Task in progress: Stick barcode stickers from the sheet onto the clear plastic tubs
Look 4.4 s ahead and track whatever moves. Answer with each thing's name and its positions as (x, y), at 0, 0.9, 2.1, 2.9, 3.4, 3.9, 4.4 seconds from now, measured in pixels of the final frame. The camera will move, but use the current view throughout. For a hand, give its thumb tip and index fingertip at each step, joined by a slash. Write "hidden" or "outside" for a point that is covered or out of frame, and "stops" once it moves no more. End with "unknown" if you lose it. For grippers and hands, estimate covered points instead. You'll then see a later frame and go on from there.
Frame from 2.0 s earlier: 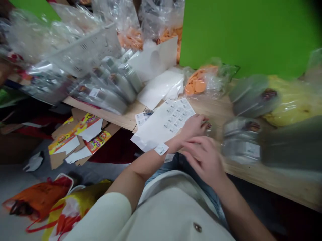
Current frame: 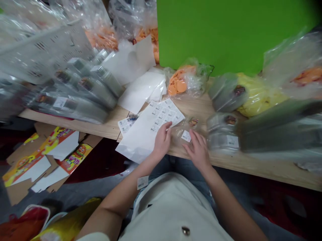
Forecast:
white barcode sticker sheet: (144, 134) (144, 134) (144, 134) (144, 134) (144, 134) (137, 134) (120, 144)
clear plastic tub: (189, 131) (226, 136) (226, 136) (226, 136) hidden hidden hidden
clear plastic tub: hidden (189, 127) (186, 132) (189, 131) (229, 133) (224, 140) (224, 140)
white barcode sticker: (186, 136) (233, 141) (233, 141) (233, 141) hidden hidden hidden
white barcode sticker: hidden (194, 155) (184, 138) (188, 135) (235, 139) (233, 144) (233, 144)
left hand: (172, 129)/(173, 124) (188, 117)/(188, 114) (181, 138)/(182, 127) (170, 127)/(170, 123) (188, 139)/(188, 128) (141, 153)/(141, 141) (136, 157)/(140, 155)
right hand: (184, 144)/(189, 130) (188, 154)/(184, 141) (187, 136)/(190, 124) (185, 143)/(191, 129) (232, 150)/(233, 132) (159, 154)/(152, 142) (148, 158)/(138, 150)

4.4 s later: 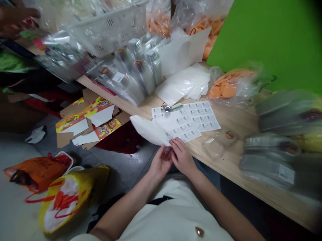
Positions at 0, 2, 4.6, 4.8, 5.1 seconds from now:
white barcode sticker sheet: (157, 130) (159, 127) (157, 126) (157, 123) (159, 124)
left hand: (164, 147)/(168, 147) (168, 140)/(170, 139) (173, 138)/(173, 133) (170, 134)/(172, 132) (169, 127)/(175, 126)
right hand: (175, 152)/(168, 141) (172, 155)/(168, 146) (179, 138)/(176, 137) (195, 126)/(190, 129) (174, 152)/(171, 146)

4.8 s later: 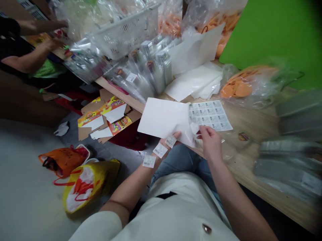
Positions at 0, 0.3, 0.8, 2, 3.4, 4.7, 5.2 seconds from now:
white barcode sticker sheet: (166, 120) (168, 121) (170, 118) (177, 139) hidden (187, 152) (189, 150)
left hand: (179, 133)/(180, 130) (178, 125)/(183, 125) (175, 124)/(180, 121) (195, 126)/(191, 126) unknown
right hand: (204, 126)/(199, 128) (182, 149)/(179, 143) (202, 133)/(190, 132) (199, 127)/(194, 125) (224, 127)/(219, 112) (217, 133)/(213, 127) (231, 122)/(228, 123)

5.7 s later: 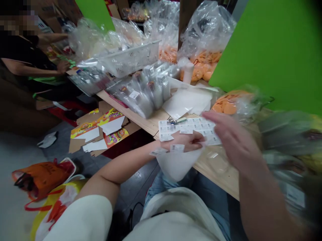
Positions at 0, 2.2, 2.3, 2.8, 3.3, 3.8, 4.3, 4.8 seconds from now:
white barcode sticker sheet: (179, 161) (198, 155) (199, 155) (202, 158) (178, 145) (176, 139) (168, 149) (162, 138)
left hand: (201, 148)/(202, 145) (197, 134)/(197, 131) (197, 134)/(198, 128) (204, 133)/(202, 133) unknown
right hand: (205, 132)/(199, 121) (218, 138)/(215, 126) (218, 139)/(215, 126) (222, 145)/(231, 139) (205, 128)/(211, 122) (179, 159)/(179, 148) (183, 164)/(181, 159) (185, 156)/(184, 157)

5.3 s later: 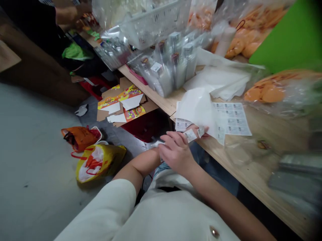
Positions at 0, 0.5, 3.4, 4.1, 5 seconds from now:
white barcode sticker sheet: (190, 114) (201, 109) (199, 104) (220, 104) (227, 63)
white barcode sticker: hidden hidden (241, 143) (268, 125) hidden
right hand: (167, 149)/(163, 148) (216, 128)/(219, 126) (228, 134)/(230, 129) (271, 128)/(261, 128) (265, 58)/(260, 61)

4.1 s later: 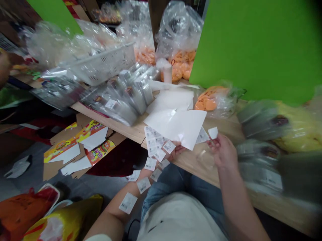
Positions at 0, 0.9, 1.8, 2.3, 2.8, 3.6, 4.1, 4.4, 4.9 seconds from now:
white barcode sticker sheet: (177, 125) (171, 92) (183, 97) stops
clear plastic tub: (207, 157) (207, 157) (207, 157) (216, 157) (213, 155) (212, 156) (212, 155) (213, 157) (269, 165)
white barcode sticker: (213, 133) hidden (205, 164) (223, 169) (211, 163) (210, 164) (208, 162) (213, 162) (278, 177)
left hand: (181, 142)/(182, 141) (176, 99)/(173, 96) (201, 166)/(201, 165) (203, 167)/(209, 152) (204, 164)/(207, 153) (207, 164)/(206, 150) (205, 162)/(205, 149) (201, 148)/(200, 143) (221, 152)/(223, 148)
right hand: (215, 135)/(211, 136) (193, 85)/(192, 87) (212, 166)/(208, 160) (227, 170)/(225, 168) (215, 162)/(213, 161) (212, 163)/(210, 162) (205, 172)/(209, 159) (209, 170)/(223, 157) (275, 190)/(277, 169)

